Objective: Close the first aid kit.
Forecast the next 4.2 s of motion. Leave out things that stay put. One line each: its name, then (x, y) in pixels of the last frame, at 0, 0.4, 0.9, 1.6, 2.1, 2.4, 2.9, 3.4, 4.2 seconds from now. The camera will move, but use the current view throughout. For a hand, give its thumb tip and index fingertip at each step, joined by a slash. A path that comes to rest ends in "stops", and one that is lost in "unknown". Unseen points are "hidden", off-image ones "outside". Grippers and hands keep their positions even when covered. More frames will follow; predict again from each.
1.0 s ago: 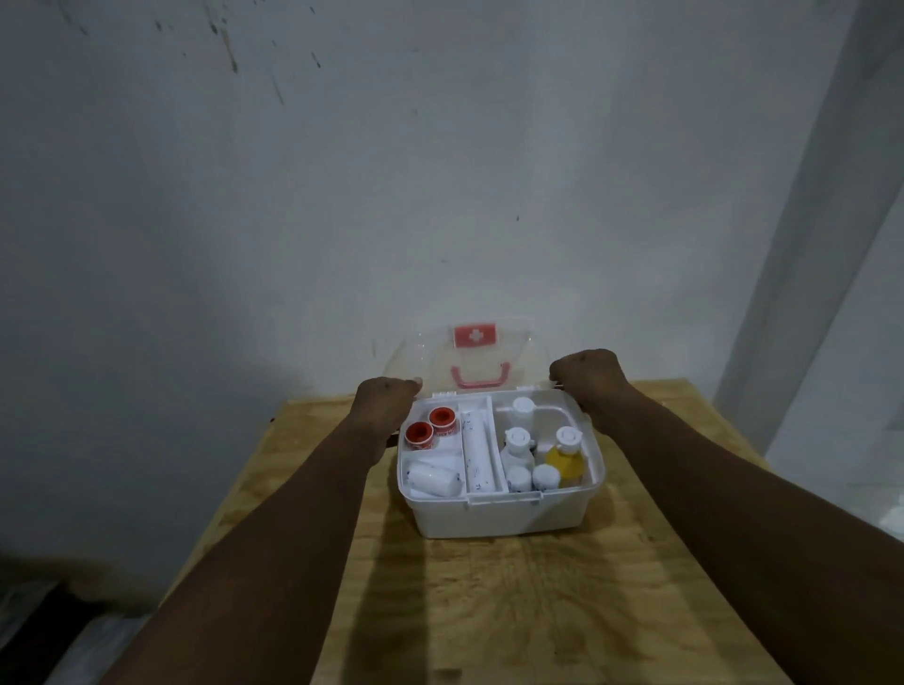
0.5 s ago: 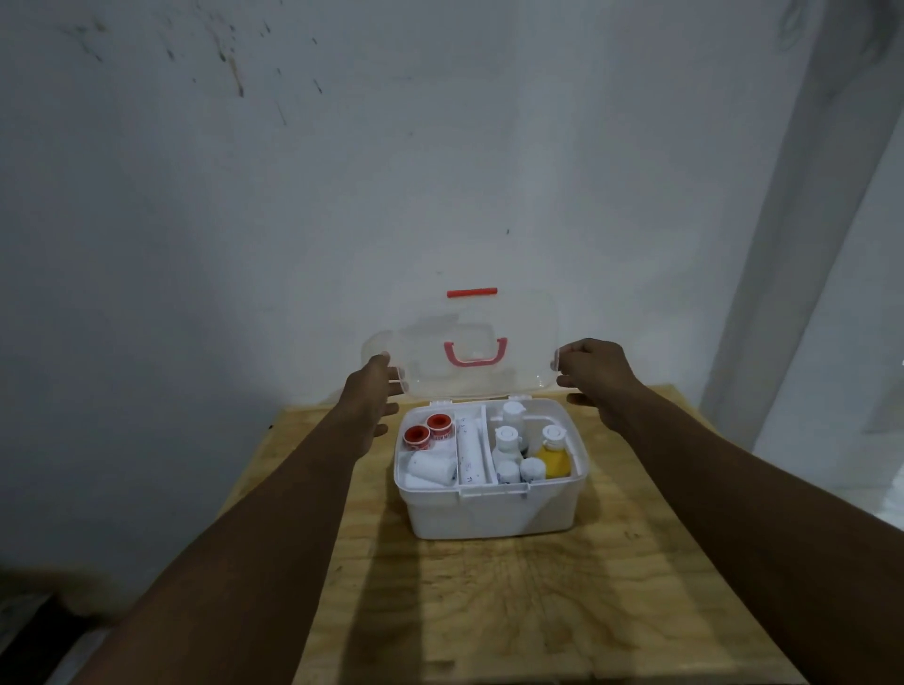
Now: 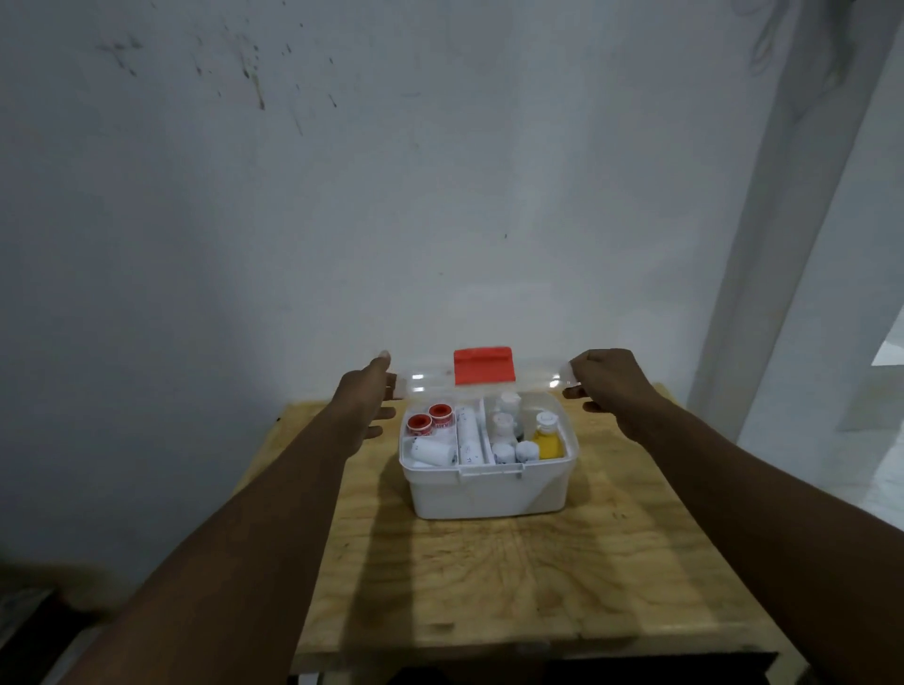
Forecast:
white first aid kit with clear lid: (487, 451) (489, 451) (487, 454) (488, 454) (486, 453) (489, 454) (535, 448) (533, 439) (533, 439)
left hand: (384, 355)/(402, 385) (411, 375)/(404, 393) (451, 395)/(422, 375) (455, 396)/(422, 375) (454, 392)/(420, 373) (413, 385)/(412, 405) (470, 393)/(465, 404) (504, 429)/(489, 373) (511, 434)/(501, 394)
right hand: (571, 376)/(562, 380) (554, 382)/(555, 388) (495, 430)/(511, 382) (496, 480)/(512, 384) (491, 463)/(512, 380) (558, 372)/(554, 388) (588, 382)/(592, 388) (574, 430)/(602, 368) (536, 434)/(551, 386)

